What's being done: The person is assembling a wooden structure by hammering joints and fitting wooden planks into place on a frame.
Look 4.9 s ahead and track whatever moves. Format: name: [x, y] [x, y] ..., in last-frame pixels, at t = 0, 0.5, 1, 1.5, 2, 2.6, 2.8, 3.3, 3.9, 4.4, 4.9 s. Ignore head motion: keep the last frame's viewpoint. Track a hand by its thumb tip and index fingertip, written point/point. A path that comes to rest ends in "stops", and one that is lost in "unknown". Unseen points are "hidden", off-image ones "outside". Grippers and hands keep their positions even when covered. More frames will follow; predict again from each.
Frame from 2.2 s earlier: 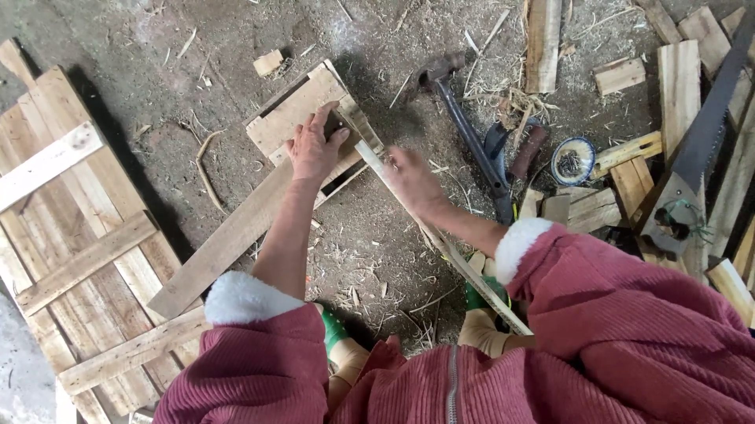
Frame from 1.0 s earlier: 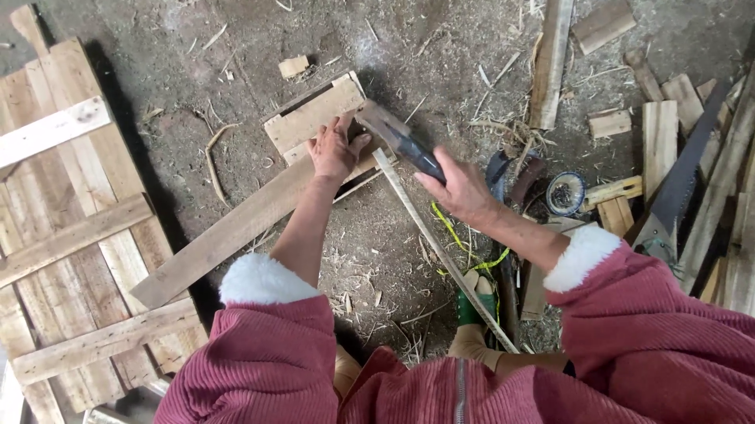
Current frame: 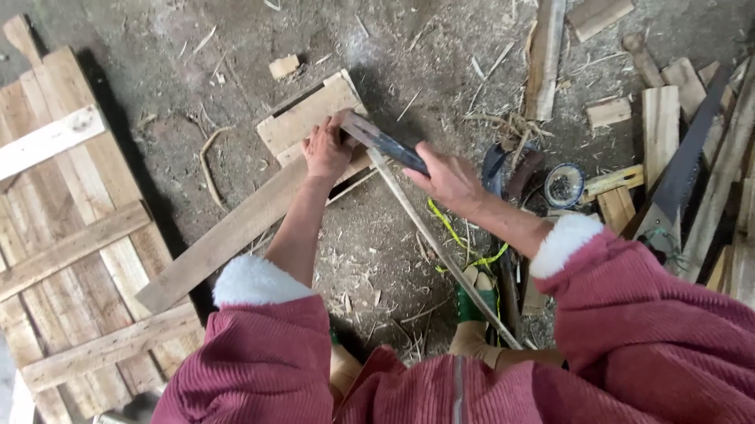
claw hammer with dark handle: [395, 150] [397, 134] [406, 139] [407, 142] [400, 145] [405, 131] [410, 145] [404, 145] [401, 136] [414, 130] [421, 150]
right hand: [408, 167]/[418, 154] [405, 161]/[416, 149] [410, 162]/[424, 150] [416, 165]/[428, 151] [414, 164]/[426, 152] [416, 156]/[429, 149] [421, 167]/[433, 153] [419, 162]/[429, 145] [411, 164]/[424, 153] [423, 159]/[433, 140] [419, 169]/[430, 162]

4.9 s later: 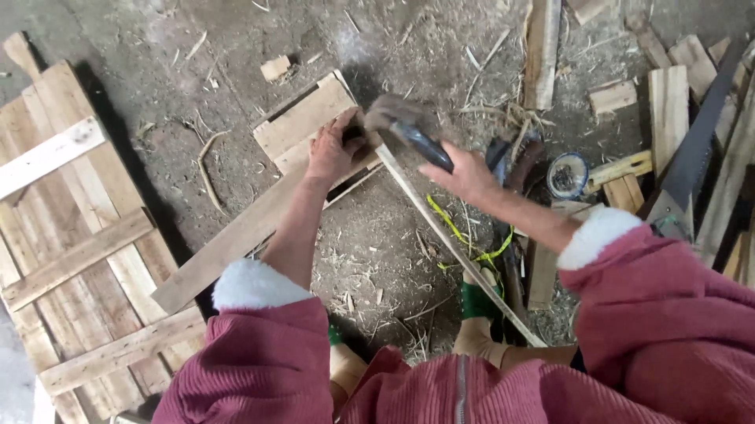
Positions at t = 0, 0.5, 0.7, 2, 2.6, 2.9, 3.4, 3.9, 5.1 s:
claw hammer with dark handle: [419, 141] [427, 173] [415, 166] [394, 136] [397, 125] [388, 148] [402, 143] [398, 142] [472, 163]
left hand: [367, 138]/[357, 106] [365, 138]/[361, 105] [352, 136]/[348, 105] [354, 133]/[343, 116] [357, 135]/[343, 108] [340, 121]/[341, 110] [358, 140]/[350, 109] [358, 139]/[351, 112] [360, 164]/[343, 110]
right hand: [417, 161]/[429, 153] [415, 187]/[425, 183] [405, 183]/[414, 179] [392, 157]/[401, 137] [396, 155]/[408, 142] [394, 166]/[405, 149] [402, 160]/[413, 154] [407, 155]/[419, 150] [399, 204]/[405, 187]

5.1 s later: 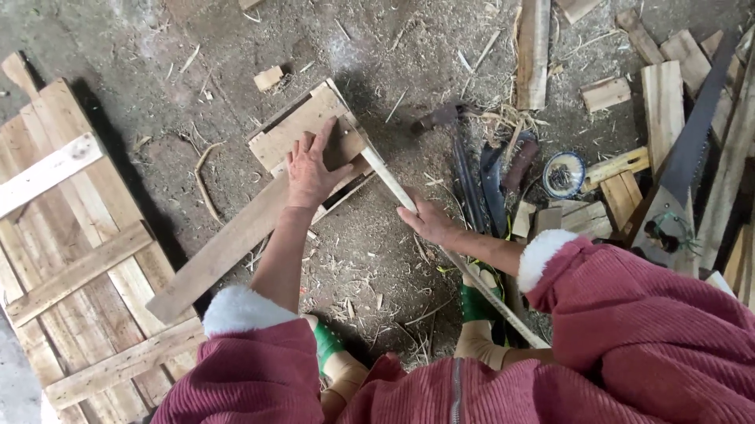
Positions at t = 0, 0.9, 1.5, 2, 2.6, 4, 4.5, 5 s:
claw hammer with dark handle: [462, 165] [462, 159] [391, 138] [373, 146] [373, 139] [379, 135] [382, 145] [378, 128]
left hand: [351, 171]/[331, 118] [360, 131]/[321, 109] [355, 138]/[330, 111] [350, 151]/[327, 121] [355, 146]/[326, 122] [362, 148]/[329, 120] stops
right hand: [392, 208]/[397, 191] [452, 162]/[469, 149] [396, 160]/[401, 137] [387, 158]/[384, 138] [385, 154]/[384, 130] [392, 149]/[392, 131] [390, 157]/[388, 137] [383, 146]/[387, 122]

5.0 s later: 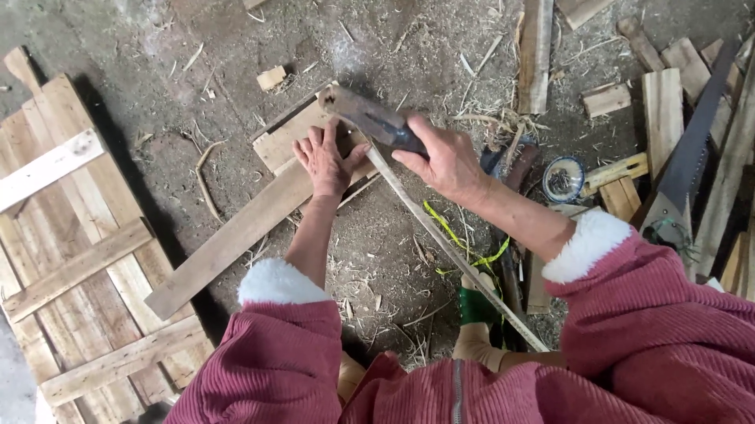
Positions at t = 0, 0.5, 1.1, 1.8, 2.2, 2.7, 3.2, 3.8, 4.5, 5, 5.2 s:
claw hammer with dark handle: [387, 127] [385, 130] [386, 130] [386, 143] [394, 137] [391, 141] [460, 133] [495, 161] stops
wide flat wooden plank: [245, 230] [246, 230] [248, 231] [248, 230] [247, 230] [249, 226] [256, 227] [262, 225] [287, 105] [264, 245] [271, 272]
narrow pale wooden slat: [448, 246] [448, 246] [448, 246] [448, 246] [448, 246] [448, 246] [448, 246] [477, 252] hidden [619, 386] [499, 314]
left hand: [371, 149]/[338, 121] [372, 150]/[339, 123] [373, 150]/[340, 122] [361, 157]/[341, 133] [377, 151]/[343, 121] [375, 157]/[345, 123] [378, 154]/[348, 115] [370, 168]/[346, 115] [282, 186]/[222, 129] [250, 276]/[247, 262] [264, 284]/[268, 275]
right hand: [391, 146]/[396, 122] [391, 154]/[394, 122] [392, 150]/[396, 118] [391, 157]/[395, 129] [401, 148]/[406, 127] [401, 160]/[406, 140] [449, 143]/[455, 144] [394, 202]/[402, 174] [473, 221]/[488, 158] [489, 243]/[485, 193] [436, 247]/[430, 216]

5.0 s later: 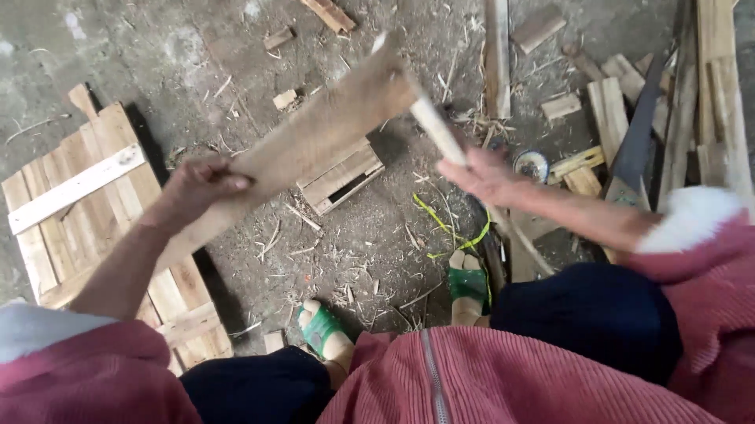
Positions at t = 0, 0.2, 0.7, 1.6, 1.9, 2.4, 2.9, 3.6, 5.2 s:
claw hammer with dark handle: [472, 140] [472, 140] [472, 140] [455, 150] [413, 149] [387, 162] [395, 158] [413, 179] [387, 164]
wide flat wooden plank: [260, 167] [269, 208] [283, 215] [271, 216] [267, 222] [263, 223] [264, 224] [265, 222] [271, 221]
narrow pale wooden slat: [472, 177] [439, 215] [426, 223] [425, 230] stops
left hand: [247, 188]/[247, 182] [262, 214]/[266, 211] [309, 194]/[302, 198] [341, 169]/[332, 168] [341, 169]/[331, 168] [341, 168]/[334, 168] [340, 168]/[332, 169] [347, 160]/[337, 157] [345, 173]/[339, 153]
right hand: [435, 164]/[435, 130] [409, 197]/[407, 176] [392, 199]/[393, 192] [447, 168]/[452, 170] [418, 181]/[429, 173] [410, 178]/[418, 167] [414, 179]/[420, 170] [420, 203]/[428, 204] [410, 178]/[415, 164]

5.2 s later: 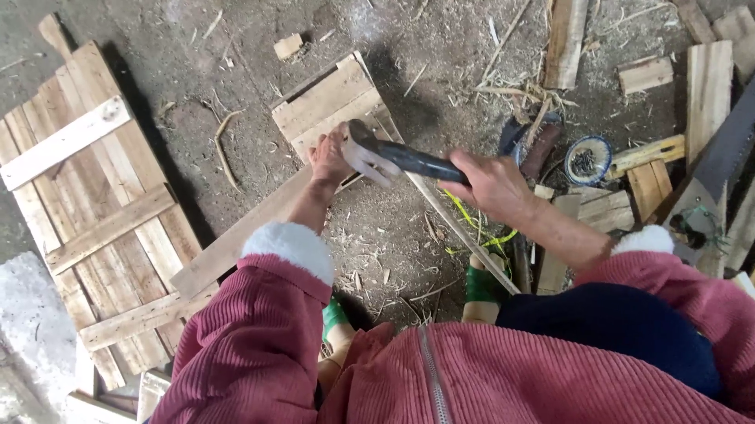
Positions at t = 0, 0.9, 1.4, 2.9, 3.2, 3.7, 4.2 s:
claw hammer with dark handle: [413, 161] [417, 150] [420, 146] [422, 143] [429, 128] [500, 142] [486, 147]
left hand: [358, 154]/[350, 127] [356, 148]/[347, 130] [362, 141]/[351, 144] [364, 141]/[352, 139] [365, 139]/[353, 135] [371, 137]/[359, 115] [381, 129]/[378, 104]
right hand: [441, 179]/[447, 159] [441, 170]/[450, 156] [446, 170]/[454, 158] [447, 167]/[458, 158] [452, 157]/[465, 152] [493, 165]/[499, 170] [499, 148]/[479, 136]

